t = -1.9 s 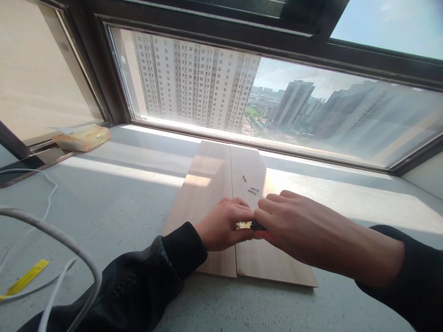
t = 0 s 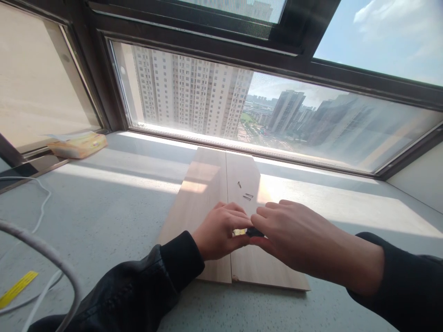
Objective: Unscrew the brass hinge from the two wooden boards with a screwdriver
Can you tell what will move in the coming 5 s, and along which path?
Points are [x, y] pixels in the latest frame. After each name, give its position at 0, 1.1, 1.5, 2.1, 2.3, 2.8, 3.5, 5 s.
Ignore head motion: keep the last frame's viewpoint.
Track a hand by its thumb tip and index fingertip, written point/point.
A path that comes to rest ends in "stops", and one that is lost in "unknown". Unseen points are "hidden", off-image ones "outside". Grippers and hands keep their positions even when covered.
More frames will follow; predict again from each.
right hand: [256, 239]/[265, 236] [249, 225]/[271, 240] [250, 230]/[265, 231] [251, 235]/[255, 230] [246, 228]/[275, 242] [254, 231]/[274, 245] [252, 230]/[279, 237] [249, 233]/[269, 231]

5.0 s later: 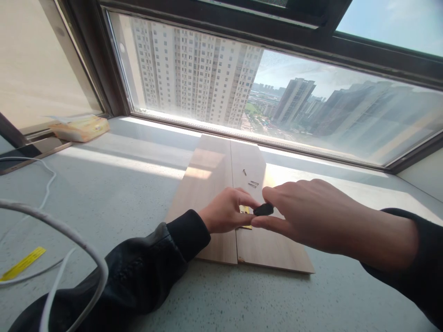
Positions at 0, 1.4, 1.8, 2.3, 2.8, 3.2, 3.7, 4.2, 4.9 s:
black-handled screwdriver: [261, 210] [261, 208] [263, 213] [259, 207] [262, 209] [263, 204] [253, 199] [252, 211] [255, 211]
left hand: [268, 224]/[267, 220] [269, 220]/[266, 218] [269, 225]/[269, 217] [267, 223]/[254, 207] [260, 219]/[270, 207] [263, 216]/[267, 211] [265, 211]/[269, 184] [258, 217]/[253, 213] [265, 219]/[256, 215]
right hand: [257, 217]/[277, 216] [261, 205]/[287, 217] [268, 216]/[277, 221] [260, 204]/[284, 218] [274, 210]/[266, 210] [262, 205]/[275, 206] [270, 203]/[256, 188] [264, 209]/[260, 212] [254, 227]/[256, 220]

